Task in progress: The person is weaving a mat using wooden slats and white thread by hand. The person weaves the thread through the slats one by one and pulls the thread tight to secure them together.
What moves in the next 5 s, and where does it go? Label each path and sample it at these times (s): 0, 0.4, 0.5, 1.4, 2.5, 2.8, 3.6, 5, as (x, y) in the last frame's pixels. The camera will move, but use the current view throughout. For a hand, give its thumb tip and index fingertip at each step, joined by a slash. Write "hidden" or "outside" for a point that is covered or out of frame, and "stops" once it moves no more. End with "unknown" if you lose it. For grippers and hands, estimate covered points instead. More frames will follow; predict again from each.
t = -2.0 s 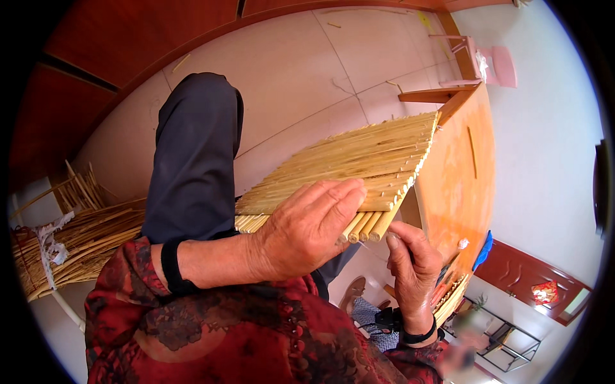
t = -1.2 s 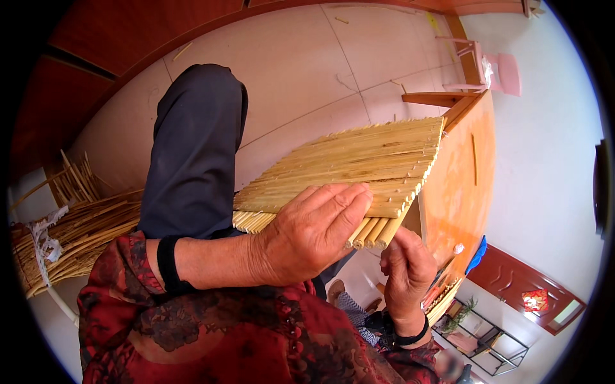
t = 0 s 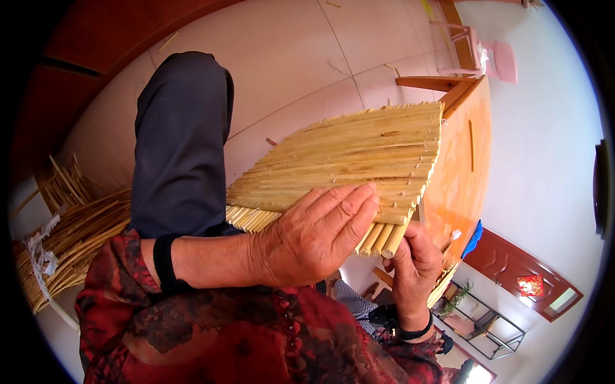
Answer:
woven wooden slat mat: (346, 165) (354, 161) (385, 158) (317, 148) (317, 140) (314, 126) (365, 54) (317, 81)
left hand: (344, 236)/(369, 200) (325, 218)/(351, 184) (315, 206)/(340, 175) (288, 138)/(297, 103) (288, 119)/(297, 89) (268, 100)/(278, 76) (227, 33)/outside (248, 46)/(258, 28)
right hand: (392, 236)/(387, 228) (379, 226)/(371, 209) (361, 224)/(357, 203) (340, 206)/(356, 201) (338, 207)/(352, 204) (338, 209)/(352, 208) (387, 219)/(388, 210) (352, 203)/(352, 195)

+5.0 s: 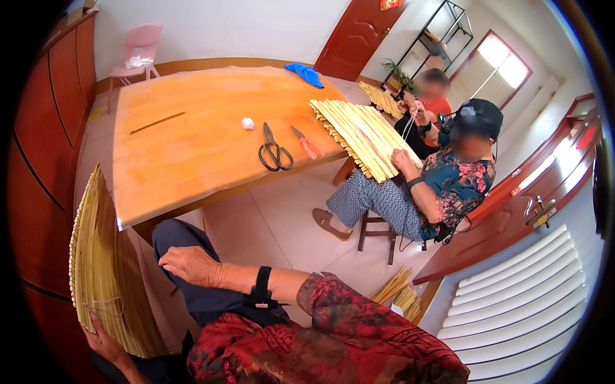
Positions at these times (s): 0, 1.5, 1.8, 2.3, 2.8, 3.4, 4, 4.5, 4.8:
woven wooden slat mat: (108, 274) (109, 170) (119, 194) (130, 204) (129, 204) (104, 221) (111, 226) (107, 236) (97, 249)
left hand: (89, 315)/(83, 305) (91, 275)/(77, 250) (126, 289)/(118, 271) (158, 291)/(159, 283) (143, 292)/(142, 283) (124, 310)/(117, 296) (116, 313)/(104, 299) (112, 309)/(101, 297) (99, 309)/(90, 301)
right hand: (167, 269)/(165, 265) (139, 161)/(119, 158) (170, 175)/(142, 179) (181, 207)/(167, 213) (164, 220)/(154, 221) (122, 233)/(117, 232) (99, 232)/(108, 244) (127, 252)/(124, 240) (146, 237)/(140, 227)

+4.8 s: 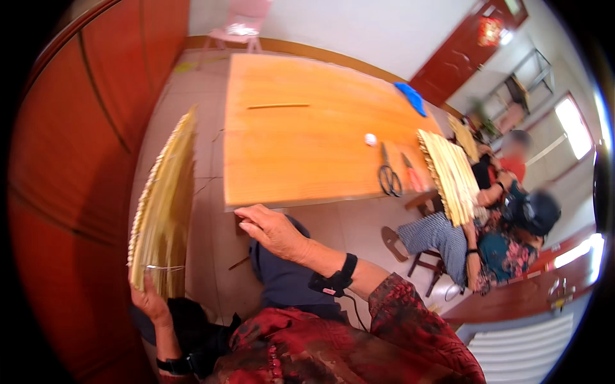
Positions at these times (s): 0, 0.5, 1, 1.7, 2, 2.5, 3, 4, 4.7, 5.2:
woven wooden slat mat: (163, 211) (167, 210) (167, 209) (174, 210) (173, 208) (172, 209) (170, 210) (161, 212) (159, 198) (176, 214)
right hand: (246, 227)/(239, 213) (235, 239)/(231, 229) stops

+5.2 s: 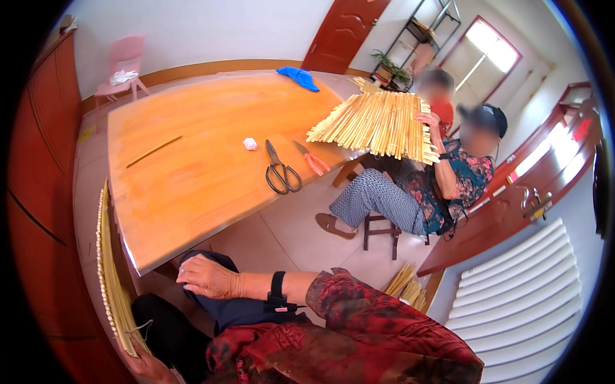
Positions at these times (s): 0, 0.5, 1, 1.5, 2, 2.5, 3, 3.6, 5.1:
woven wooden slat mat: (113, 283) (125, 286) (113, 278) (114, 280) (109, 280) (103, 273) (104, 272) (144, 279) (161, 281)
left hand: (127, 341)/(116, 334) (137, 337)/(127, 330) (126, 329)/(117, 322) (129, 331)/(119, 322) (126, 338)/(113, 325) (120, 340)/(110, 331) (110, 339)/(102, 330) (183, 339)/(176, 326) (196, 334)/(191, 322)
right hand: (186, 290)/(181, 281) (194, 295)/(191, 286) (205, 282)/(202, 273) (211, 278)/(209, 272) (208, 279)/(206, 270) (201, 286)/(201, 277) (200, 285)/(193, 277) (204, 280)/(193, 281) (216, 327)/(203, 321)

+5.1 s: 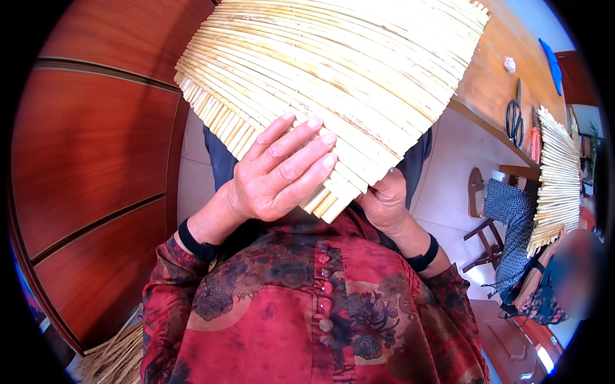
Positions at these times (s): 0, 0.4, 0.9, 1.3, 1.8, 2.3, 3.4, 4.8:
woven wooden slat mat: (332, 82) (333, 72) (336, 72) (340, 60) (338, 74) (339, 75) (391, 14) (371, 11)
left hand: (315, 174)/(328, 156) (325, 179)/(336, 162) (322, 175)/(335, 156) (318, 172)/(332, 146) (320, 176)/(328, 151) (327, 175)/(338, 155) (323, 158)/(334, 118) (318, 158)/(318, 124)
right hand: (340, 182)/(336, 163) (349, 182)/(341, 165) (345, 184)/(345, 160) (344, 180)/(343, 154) (351, 188)/(348, 164) (347, 180)/(345, 153) (362, 164)/(358, 144) (337, 150)/(327, 106)

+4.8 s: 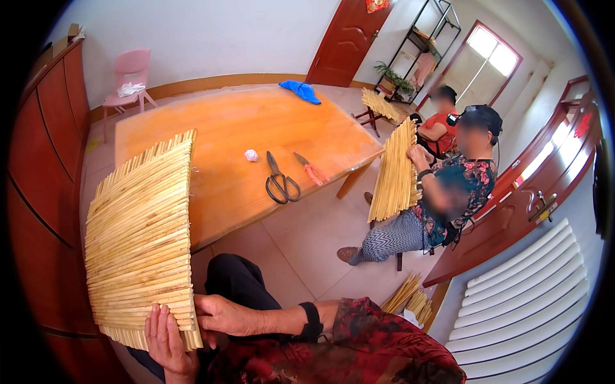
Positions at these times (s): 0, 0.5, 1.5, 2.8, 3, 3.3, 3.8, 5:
woven wooden slat mat: (144, 240) (147, 251) (143, 254) (137, 243) (138, 240) (139, 239) (139, 249) (138, 250)
left hand: (185, 331)/(167, 316) (197, 328)/(192, 316) (191, 335)/(187, 324) (186, 337)/(184, 326) (190, 339)/(187, 328) (193, 341)/(188, 329) (192, 339)/(189, 327) (193, 336)/(191, 328)
right hand: (186, 321)/(169, 302) (224, 310)/(223, 297) (207, 339)/(207, 331) (194, 327)/(196, 324) (197, 329)/(197, 327) (195, 333)/(194, 330) (189, 329)/(193, 326) (175, 331)/(177, 331)

